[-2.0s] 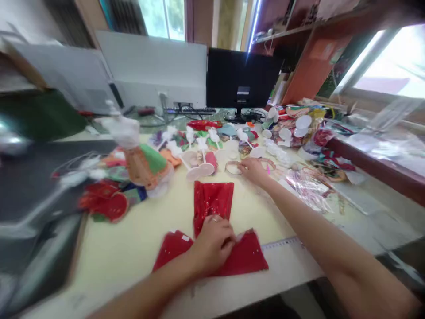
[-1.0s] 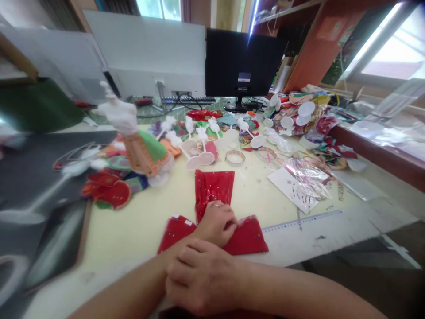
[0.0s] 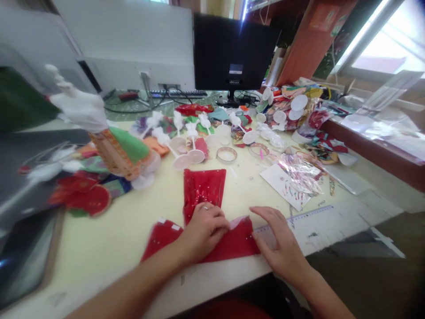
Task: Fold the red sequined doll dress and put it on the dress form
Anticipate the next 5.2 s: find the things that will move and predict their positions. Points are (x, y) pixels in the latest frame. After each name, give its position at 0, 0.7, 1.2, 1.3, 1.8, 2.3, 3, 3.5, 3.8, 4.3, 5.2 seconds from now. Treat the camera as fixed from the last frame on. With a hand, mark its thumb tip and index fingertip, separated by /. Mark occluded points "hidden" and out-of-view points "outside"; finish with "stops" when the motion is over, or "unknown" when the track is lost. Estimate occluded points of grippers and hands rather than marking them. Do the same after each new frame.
red sequined doll dress: (203, 203) (203, 201) (204, 202) (204, 202) (204, 202) (204, 203) (204, 210) (204, 213) stops
left hand: (226, 226)/(230, 233) (226, 226)/(230, 234) (226, 229)/(232, 235) (226, 229)/(233, 231) (224, 228)/(235, 227) (227, 230)/(238, 227) (236, 250)/(231, 252) (233, 249)/(231, 255) (232, 251)/(231, 253) (232, 253)/(231, 257) (238, 262)/(236, 265)
right hand: (259, 230)/(252, 212) (255, 233)/(251, 215) (255, 235)/(253, 217) (256, 234)/(254, 217) (253, 236)/(251, 218) stops

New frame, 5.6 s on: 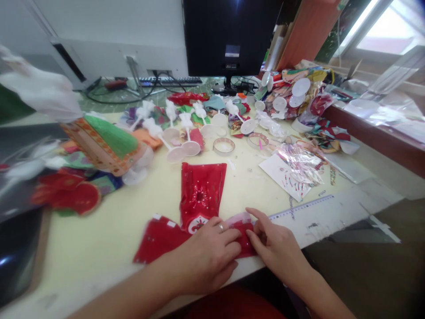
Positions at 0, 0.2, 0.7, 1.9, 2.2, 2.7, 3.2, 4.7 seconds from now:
left hand: (237, 262)/(238, 259) (237, 263)/(239, 259) (237, 263)/(239, 258) (239, 260)/(241, 255) (232, 237)/(240, 232) (234, 216)/(231, 220) (233, 215)/(234, 221) (241, 219)/(250, 225)
right hand: (254, 229)/(247, 211) (254, 229)/(247, 211) (262, 230)/(253, 216) (255, 253)/(247, 237) stops

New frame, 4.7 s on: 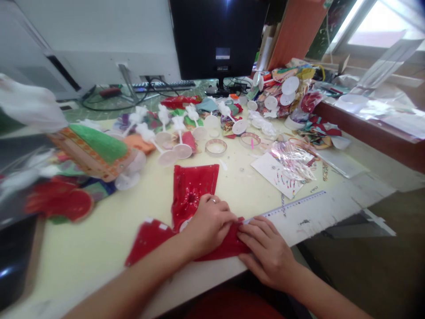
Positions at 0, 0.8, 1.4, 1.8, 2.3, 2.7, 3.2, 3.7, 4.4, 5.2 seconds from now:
red sequined doll dress: (191, 209) (191, 209) (191, 208) (189, 203) (187, 201) (188, 199) (187, 199) (186, 198) (186, 198) (190, 212)
left hand: (231, 219)/(240, 224) (229, 218)/(238, 226) (229, 219)/(238, 225) (221, 221)/(222, 227) (216, 222)/(217, 228) (214, 221)/(216, 227) (214, 221)/(215, 227) (214, 219)/(214, 226) (216, 225)/(217, 227) (213, 258)/(219, 250)
right hand: (243, 251)/(237, 237) (243, 252)/(237, 236) (242, 242)/(236, 220) (242, 243)/(237, 221) (245, 243)/(240, 222) (228, 243)/(219, 236) (232, 241)/(223, 244) (231, 244)/(223, 246) stops

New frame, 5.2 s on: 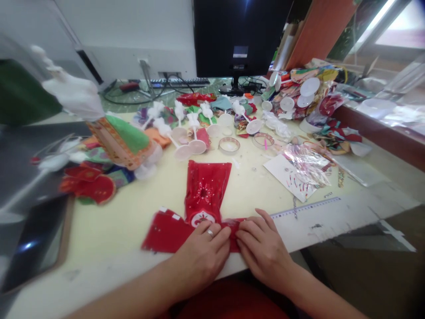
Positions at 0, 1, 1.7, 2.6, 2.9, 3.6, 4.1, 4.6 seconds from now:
left hand: (225, 250)/(230, 243) (225, 252)/(229, 250) (227, 257)/(234, 249) (229, 259)/(237, 251) (229, 258)/(236, 251) (229, 259)/(235, 251) (227, 245)/(233, 245) (227, 219)/(227, 225)
right hand: (243, 240)/(235, 241) (237, 215)/(237, 223) (237, 213)/(236, 221) (236, 216)/(237, 225) (236, 220)/(234, 229) (241, 223)/(235, 228) (245, 246)/(233, 241) (246, 243)/(235, 242)

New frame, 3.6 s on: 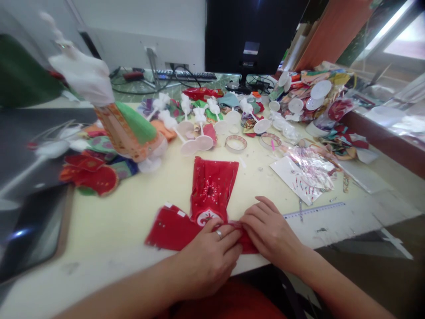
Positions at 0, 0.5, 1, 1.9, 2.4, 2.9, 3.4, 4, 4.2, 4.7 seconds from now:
left hand: (237, 259)/(242, 251) (236, 244)/(241, 245) (234, 218)/(233, 224) (236, 219)/(234, 225) (235, 227)/(232, 230) (234, 228)/(233, 230) (234, 231)/(230, 234) (250, 255)/(251, 241) (250, 255)/(252, 241) (248, 249)/(248, 239)
right hand: (250, 223)/(242, 228) (252, 247)/(240, 241) (253, 244)/(242, 242) (249, 245)/(239, 237) (249, 245)/(240, 241) (245, 243)/(238, 229) (274, 229)/(264, 219) (266, 240)/(259, 223) (270, 243)/(263, 226) (264, 246)/(257, 233)

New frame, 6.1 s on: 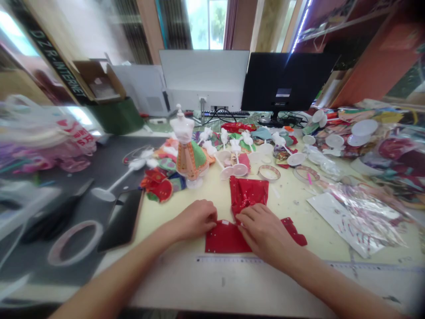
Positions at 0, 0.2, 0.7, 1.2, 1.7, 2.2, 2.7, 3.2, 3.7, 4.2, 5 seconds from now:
left hand: (214, 221)/(214, 223) (207, 220)/(212, 222) (209, 225)/(220, 204) (203, 216)/(212, 213) (203, 222)/(207, 225) (206, 214)/(206, 219) (213, 218)/(207, 218) (206, 214)/(209, 216) (214, 238)/(216, 219) (205, 228)/(208, 232) (207, 227)/(209, 231)
right hand: (242, 223)/(238, 223) (232, 223)/(223, 217) (232, 224)/(222, 224) (229, 222)/(220, 224) (227, 223)/(220, 229) (227, 226)/(220, 227) (228, 227)/(221, 230) (230, 232)/(224, 238) (227, 226)/(221, 228) (227, 226)/(220, 226) (229, 214)/(222, 214)

